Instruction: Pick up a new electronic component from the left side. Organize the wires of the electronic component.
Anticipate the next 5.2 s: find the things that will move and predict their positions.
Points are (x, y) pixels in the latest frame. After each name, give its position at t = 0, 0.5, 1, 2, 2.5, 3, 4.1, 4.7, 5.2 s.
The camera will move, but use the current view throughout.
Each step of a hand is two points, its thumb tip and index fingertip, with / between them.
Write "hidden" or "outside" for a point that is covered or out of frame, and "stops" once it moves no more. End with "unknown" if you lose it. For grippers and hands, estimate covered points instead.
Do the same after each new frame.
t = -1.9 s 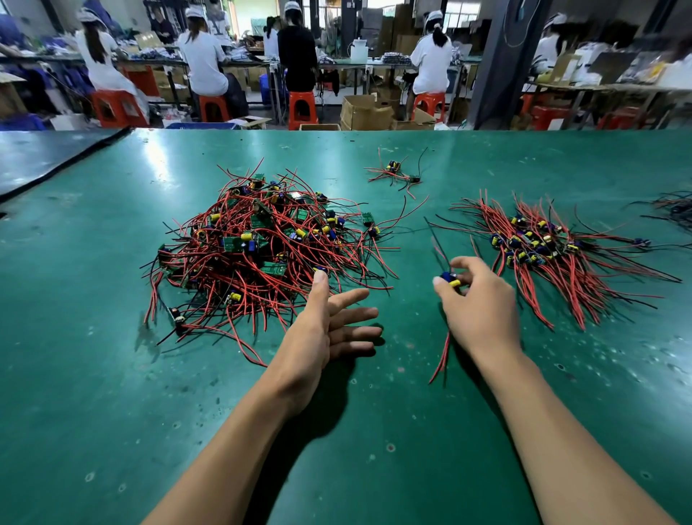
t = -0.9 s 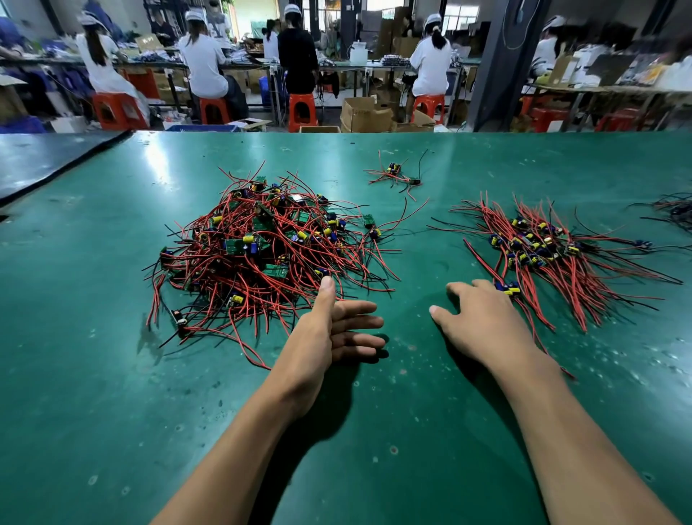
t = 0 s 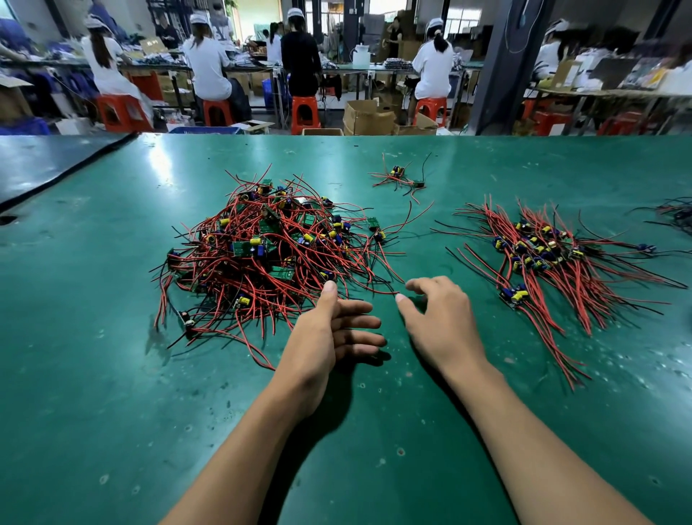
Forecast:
small circuit board with red and black wires: (379, 236) (376, 234) (385, 246) (391, 262) (394, 278) (399, 298) (452, 270) (404, 311) (387, 323)
left hand: (334, 283)/(371, 310) (338, 283)/(362, 300) (338, 287)/(360, 300) (368, 316)/(372, 312) (356, 317)/(360, 293) (359, 300)/(375, 314) (360, 308)/(363, 296) (363, 295)/(365, 302) (389, 326)/(385, 318)
right hand: (399, 294)/(407, 285) (378, 249)/(388, 261) (385, 273)/(389, 277) (403, 278)/(402, 275) (378, 266)/(369, 257) (372, 331)/(356, 324) (455, 253)/(439, 260) (398, 291)/(393, 310) (379, 297)/(387, 307)

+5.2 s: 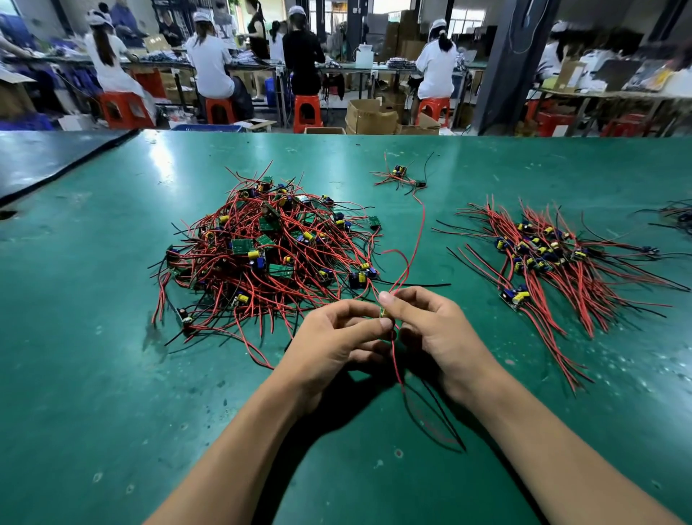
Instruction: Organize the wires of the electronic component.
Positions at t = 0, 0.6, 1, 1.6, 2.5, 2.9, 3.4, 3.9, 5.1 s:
small circuit board with red and black wires: (387, 322) (394, 334) (387, 340) (381, 344) (381, 353) (380, 352) (375, 354) (374, 348) (379, 351)
left hand: (389, 325)/(385, 318) (389, 322)/(394, 324) (389, 328)/(399, 325) (387, 321)/(398, 329) (393, 332)/(400, 340) (393, 335)/(399, 343) (389, 335)/(397, 344) (380, 324)/(393, 331) (390, 332)/(399, 341)
right hand: (379, 296)/(387, 306) (380, 307)/(384, 305) (386, 304)/(401, 305) (383, 302)/(381, 305) (439, 258)/(440, 278) (434, 267)/(457, 280) (431, 266)/(446, 280) (377, 306)/(376, 315) (427, 277)/(422, 275)

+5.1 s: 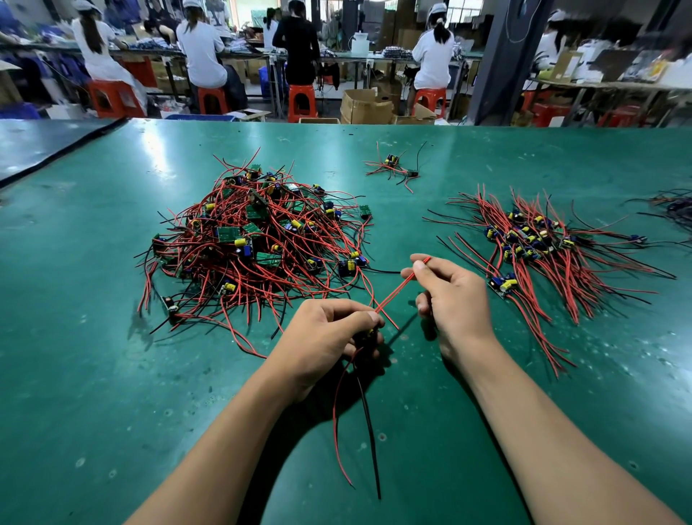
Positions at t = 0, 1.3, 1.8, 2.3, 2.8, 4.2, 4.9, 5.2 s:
small circuit board with red and black wires: (365, 339) (363, 338) (360, 338) (359, 332) (360, 315) (383, 316) (375, 333) (370, 338)
left hand: (375, 320)/(384, 328) (373, 317)/(381, 324) (371, 320)/(378, 327) (366, 314)/(373, 322) (361, 302)/(374, 298) (374, 311)/(382, 305) (385, 321)/(368, 320) (386, 314)/(386, 316)
right hand: (415, 265)/(409, 263) (427, 260)/(426, 267) (432, 256)/(432, 264) (429, 250)/(429, 263) (422, 256)/(412, 267) (373, 290)/(380, 292) (372, 284)/(395, 293) (373, 278)/(387, 292)

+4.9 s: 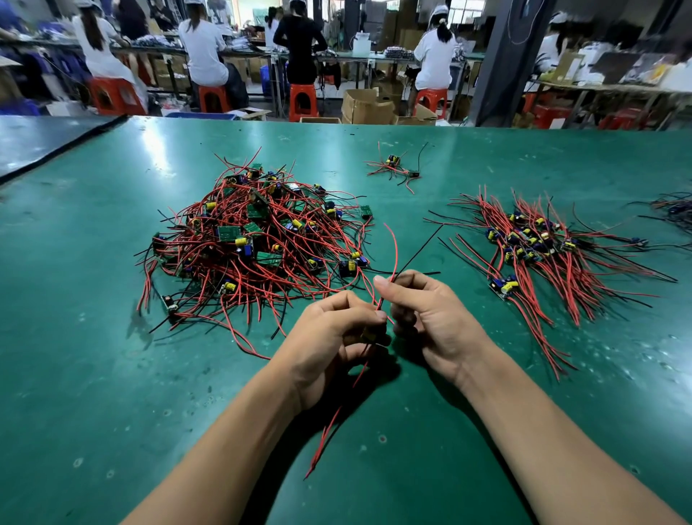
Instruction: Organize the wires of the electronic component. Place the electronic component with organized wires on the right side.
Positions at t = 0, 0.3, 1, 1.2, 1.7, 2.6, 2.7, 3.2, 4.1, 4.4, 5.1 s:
small circuit board with red and black wires: (376, 333) (369, 338) (364, 335) (361, 337) (359, 335) (350, 325) (349, 325) (356, 327) (367, 324) (371, 317) (475, 290)
left hand: (387, 322)/(370, 321) (388, 315)/(387, 316) (374, 308)/(374, 313) (377, 311)/(376, 315) (374, 314)/(372, 319) (363, 307)/(363, 307) (361, 307)/(361, 307) (367, 310)/(368, 310) (349, 281)/(379, 304) (329, 266)/(378, 293) (331, 273)/(366, 284)
right hand: (374, 284)/(397, 294) (375, 278)/(389, 292) (375, 279)/(379, 289) (397, 264)/(400, 274) (428, 257)/(416, 261) (421, 269)/(427, 273) (418, 273)/(427, 280) (435, 255)/(443, 269) (434, 255)/(433, 265) (377, 279)/(399, 294) (457, 292)/(460, 279)

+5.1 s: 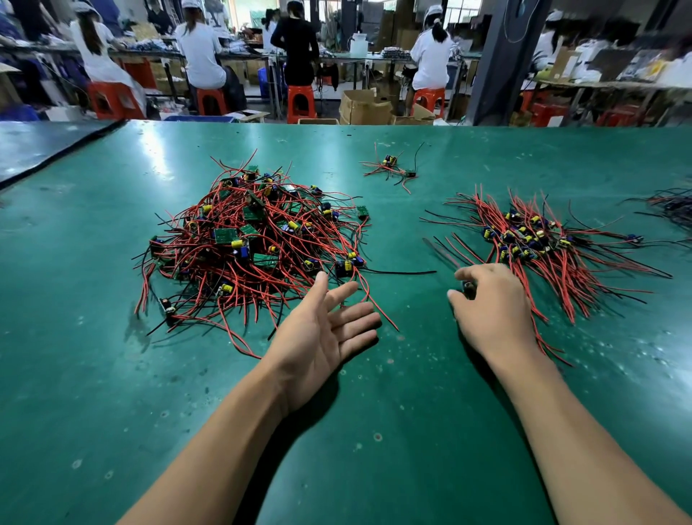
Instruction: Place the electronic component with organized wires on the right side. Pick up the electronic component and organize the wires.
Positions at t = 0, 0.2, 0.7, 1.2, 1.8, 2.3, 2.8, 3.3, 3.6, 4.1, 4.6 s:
small circuit board with red and black wires: (469, 288) (475, 287) (491, 285) stops
small circuit board with red and black wires: (344, 267) (344, 267) (344, 267) (345, 271) (356, 301) (387, 275) (360, 272) (368, 296) (377, 308) (367, 314) (381, 299)
small circuit board with red and black wires: (356, 259) (356, 259) (356, 259) (356, 259) (366, 289) (377, 267) (373, 272) (369, 277) stops
left hand: (326, 274)/(362, 284) (327, 275)/(363, 287) (336, 281)/(359, 296) (356, 294)/(375, 302) (384, 307)/(401, 332) (372, 305)/(374, 293) (350, 294)/(345, 263) (364, 304)/(363, 284) (370, 309)/(367, 302) (358, 292)/(354, 293) (390, 328)/(379, 298)
right hand: (453, 291)/(456, 277) (415, 289)/(419, 278) (402, 293)/(408, 285) (380, 299)/(372, 303) (366, 314)/(360, 294) (405, 266)/(391, 266) (383, 311)/(371, 273) (375, 282)/(364, 284) (371, 293)/(367, 291) (370, 297)/(373, 292) (388, 273)/(387, 282)

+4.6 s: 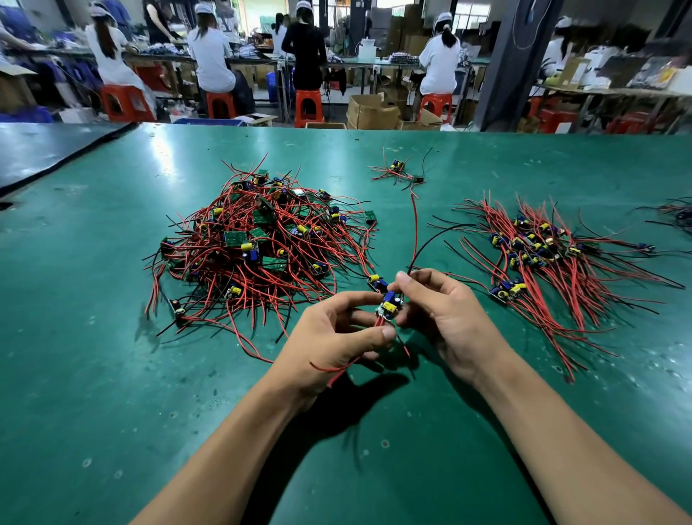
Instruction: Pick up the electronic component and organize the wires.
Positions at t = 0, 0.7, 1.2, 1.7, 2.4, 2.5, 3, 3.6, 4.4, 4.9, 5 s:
small circuit board with red and black wires: (389, 305) (368, 339) (361, 345) (354, 351) (360, 347) (356, 346) (357, 347) (362, 351) (368, 356) (363, 348) (362, 341)
left hand: (398, 334)/(387, 303) (383, 317)/(389, 324) (372, 307)/(377, 322) (377, 309)/(381, 324) (380, 315)/(384, 328) (378, 313)/(382, 327) (378, 316)/(382, 329) (370, 310)/(377, 322) (387, 328)/(391, 341) (380, 317)/(383, 331) (374, 308)/(382, 325)
right hand: (397, 279)/(395, 288) (379, 290)/(386, 299) (376, 293)/(381, 296) (401, 277)/(408, 276) (433, 262)/(435, 275) (435, 259)/(433, 272) (438, 260)/(444, 278) (374, 299)/(369, 306) (429, 264)/(428, 267) (431, 257)/(429, 271) (425, 256)/(424, 271)

